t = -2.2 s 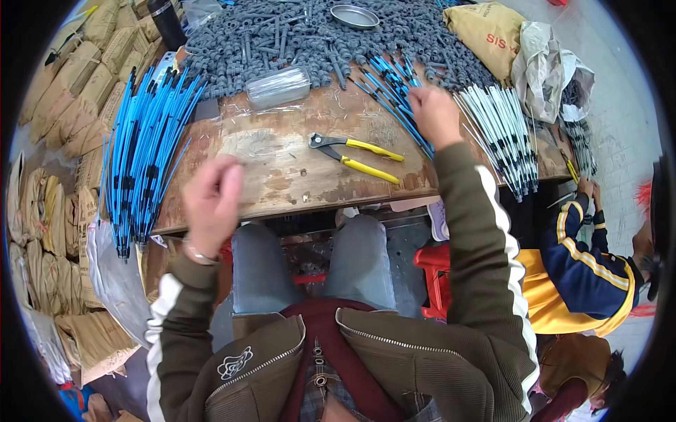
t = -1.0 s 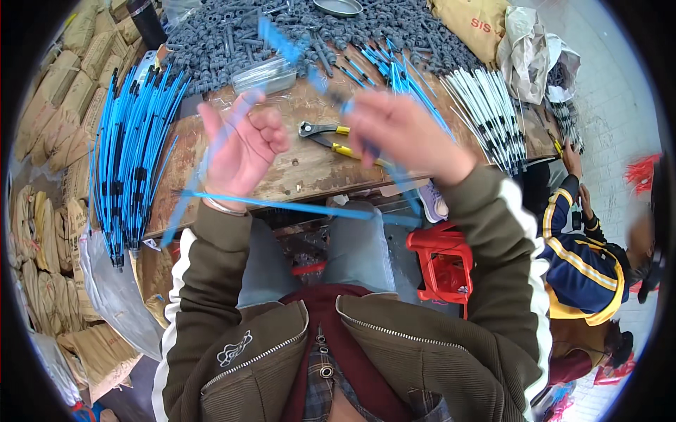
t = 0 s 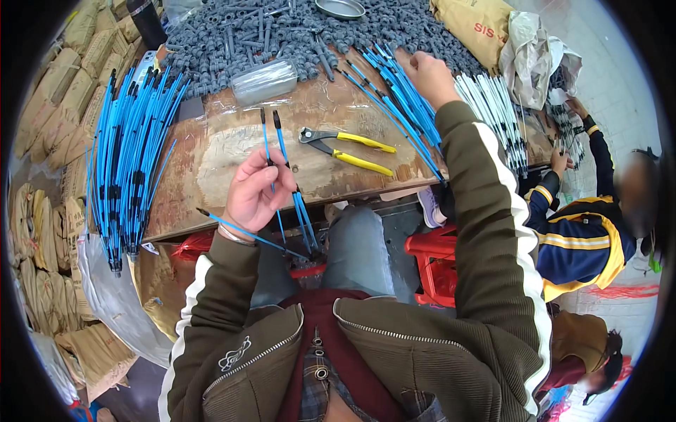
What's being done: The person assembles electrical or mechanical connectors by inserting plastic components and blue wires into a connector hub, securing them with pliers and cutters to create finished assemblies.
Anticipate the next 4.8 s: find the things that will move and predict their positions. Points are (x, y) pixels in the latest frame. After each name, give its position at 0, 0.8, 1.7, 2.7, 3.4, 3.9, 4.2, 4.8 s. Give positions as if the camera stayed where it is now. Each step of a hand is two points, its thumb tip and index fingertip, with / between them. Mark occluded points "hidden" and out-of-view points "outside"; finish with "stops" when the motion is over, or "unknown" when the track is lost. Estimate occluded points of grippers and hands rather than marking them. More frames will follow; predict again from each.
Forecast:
left hand: (270, 168)/(282, 157) (266, 149)/(282, 146) (253, 150)/(266, 144) (274, 182)/(286, 165) (250, 167)/(266, 154) (266, 145)/(271, 129) (257, 159)/(261, 142) (258, 154)/(274, 143)
right hand: (405, 66)/(415, 66) (435, 103)/(412, 96) (426, 64)/(430, 62) (411, 79)/(418, 82) (471, 100)/(448, 98) (380, 101)/(377, 97) (413, 83)/(418, 82) (461, 88)/(439, 98)

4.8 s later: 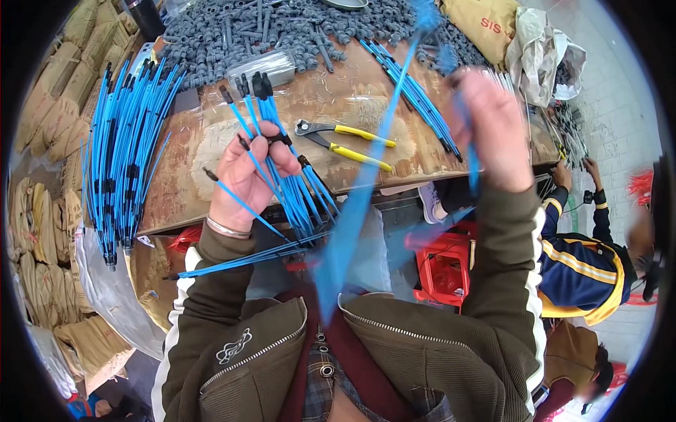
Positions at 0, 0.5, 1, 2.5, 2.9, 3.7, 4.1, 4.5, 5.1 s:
bundle of blue umbrella ribs with black tips: (285, 169) (302, 165) (276, 173) (285, 175) (279, 175) (280, 210) (281, 229) (276, 263) (259, 226)
left hand: (252, 144)/(268, 133) (285, 143)/(296, 128) (278, 185)/(274, 162) (273, 165)/(277, 145) (267, 151)/(275, 134) (288, 186)/(286, 166) (299, 222)/(302, 202) (296, 231)/(297, 220) (273, 211)/(280, 201)
right hand: (466, 80)/(443, 90) (403, 73)/(403, 71) (421, 76)/(429, 75) (387, 78)/(395, 75) (439, 47)/(439, 52) (319, 198)/(315, 188) (418, 153)/(402, 148) (250, 224)/(234, 207) (247, 51)/(248, 39)

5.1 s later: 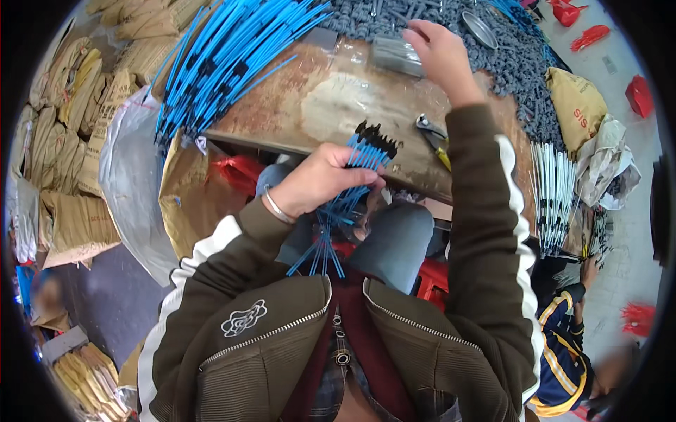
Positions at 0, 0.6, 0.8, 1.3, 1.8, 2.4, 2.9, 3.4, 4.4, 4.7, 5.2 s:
bundle of blue umbrella ribs with black tips: (351, 185) (356, 176) (348, 176) (366, 173) (373, 171) stops
thin silver wire: hidden (408, 48) (410, 57) (415, 86) (421, 130) (420, 130) (414, 127) (414, 124) stops
left hand: (372, 178)/(381, 172) (373, 166)/(379, 155) (365, 153)/(372, 142) (382, 165)/(390, 157) (386, 165)/(394, 156) (389, 166)/(398, 158) (389, 172)/(396, 160) unknown
right hand: (406, 32)/(409, 23) (414, 46)/(413, 44) (421, 210)/(421, 211) (378, 253)/(374, 251) (438, 148)/(435, 136) (438, 148)/(435, 134) (437, 143)/(430, 129) (441, 142)/(430, 124) (437, 137)/(429, 124) (430, 142)/(425, 127) (429, 140)/(425, 126)

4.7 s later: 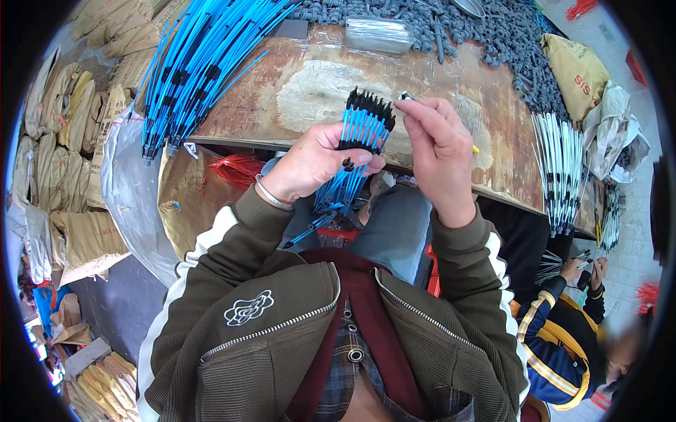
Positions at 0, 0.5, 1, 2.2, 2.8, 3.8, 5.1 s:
bundle of blue umbrella ribs with black tips: (354, 154) (355, 155) (352, 159) (351, 162) (341, 175) (346, 170) (351, 167)
thin silver wire: (384, 102) (382, 103) (376, 104) (364, 105) hidden (341, 154) (350, 145)
left hand: (371, 156)/(379, 143) (369, 154)/(380, 142) (366, 152)/(378, 144) (370, 168)/(379, 153) (365, 175)/(375, 167) (359, 174)/(371, 162) (366, 170)/(377, 156)
right hand: (410, 120)/(402, 104) (408, 117)/(400, 102) (405, 113)/(396, 103) (396, 118)/(389, 107) (430, 38)/(431, 24) (431, 142)/(422, 129) (435, 162)/(426, 129)

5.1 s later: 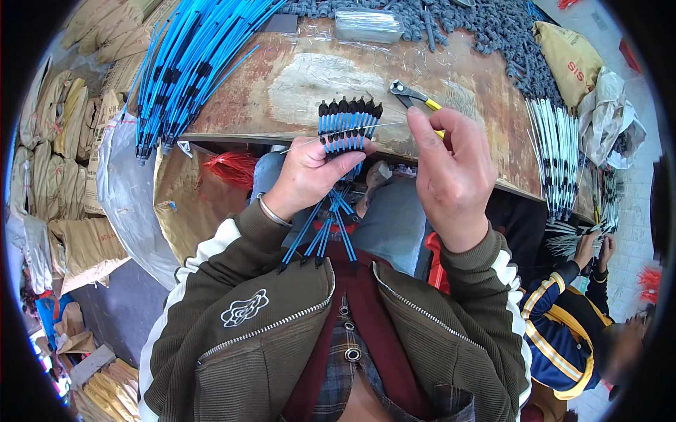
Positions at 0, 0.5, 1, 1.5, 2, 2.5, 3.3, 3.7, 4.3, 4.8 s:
bundle of blue umbrella ribs with black tips: (344, 156) (342, 155) (342, 157) (340, 157) (340, 161) (336, 163) (323, 165) (323, 166) (325, 166) (331, 160)
thin silver wire: (342, 134) (341, 133) (341, 134) (337, 132) (337, 138) (335, 140) (324, 147) (322, 147) (323, 146) (334, 132)
thin silver wire: (397, 112) (388, 111) (374, 111) (342, 112) (348, 117) (341, 119) (323, 120) (317, 122) (326, 115) (339, 108)
left hand: (360, 158)/(370, 144) (358, 159)/(369, 146) (357, 160)/(368, 149) (356, 160)/(367, 151) (356, 164)/(367, 151) (353, 165)/(365, 149) (343, 168)/(353, 155) (344, 169)/(352, 154) (343, 164)/(353, 149) (349, 160)/(359, 145)
right hand: (428, 147)/(417, 112) (416, 132)/(405, 111) (403, 123)/(396, 109) (392, 128)/(383, 111) (392, 131)/(384, 114) (377, 131)/(364, 108) (353, 137)/(339, 113) (346, 135)/(330, 114) (351, 125)/(341, 105) (396, 111)/(399, 101)

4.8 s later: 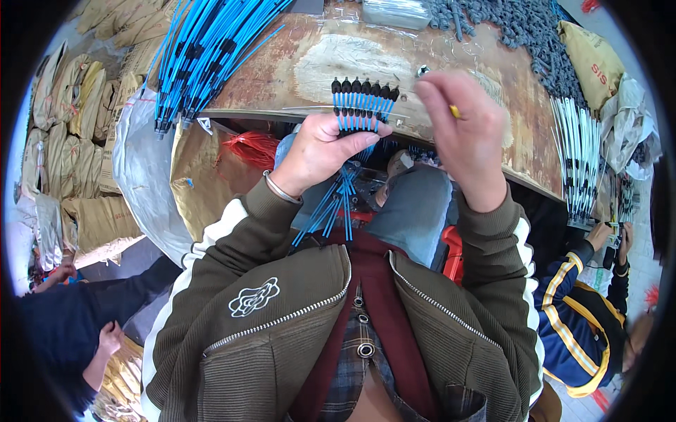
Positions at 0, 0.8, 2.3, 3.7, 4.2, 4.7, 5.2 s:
bundle of blue umbrella ribs with black tips: (355, 139) (342, 106) (357, 171) (357, 174) (357, 174) (352, 174) (343, 166)
thin silver wire: (359, 112) hidden (340, 249) (337, 241) (337, 241) (331, 236) (326, 217)
thin silver wire: (364, 88) hidden (356, 205) (355, 194) (355, 195) (350, 188) (343, 171)
thin silver wire: hidden hidden outside (422, 120) (425, 120) (416, 111) (399, 99)
left hand: (374, 141)/(384, 126) (356, 44)/(364, 34) (337, 197)/(349, 189) (344, 193)/(354, 184) (347, 193)/(355, 183) (349, 188)/(355, 180) (347, 189)/(361, 181)
right hand: (425, 91)/(428, 82) (512, 90)/(507, 70) (410, 4)/(409, 1) (442, 133)/(434, 121) (445, 132)/(438, 121) (436, 122)/(428, 112) (422, 108)/(415, 100)

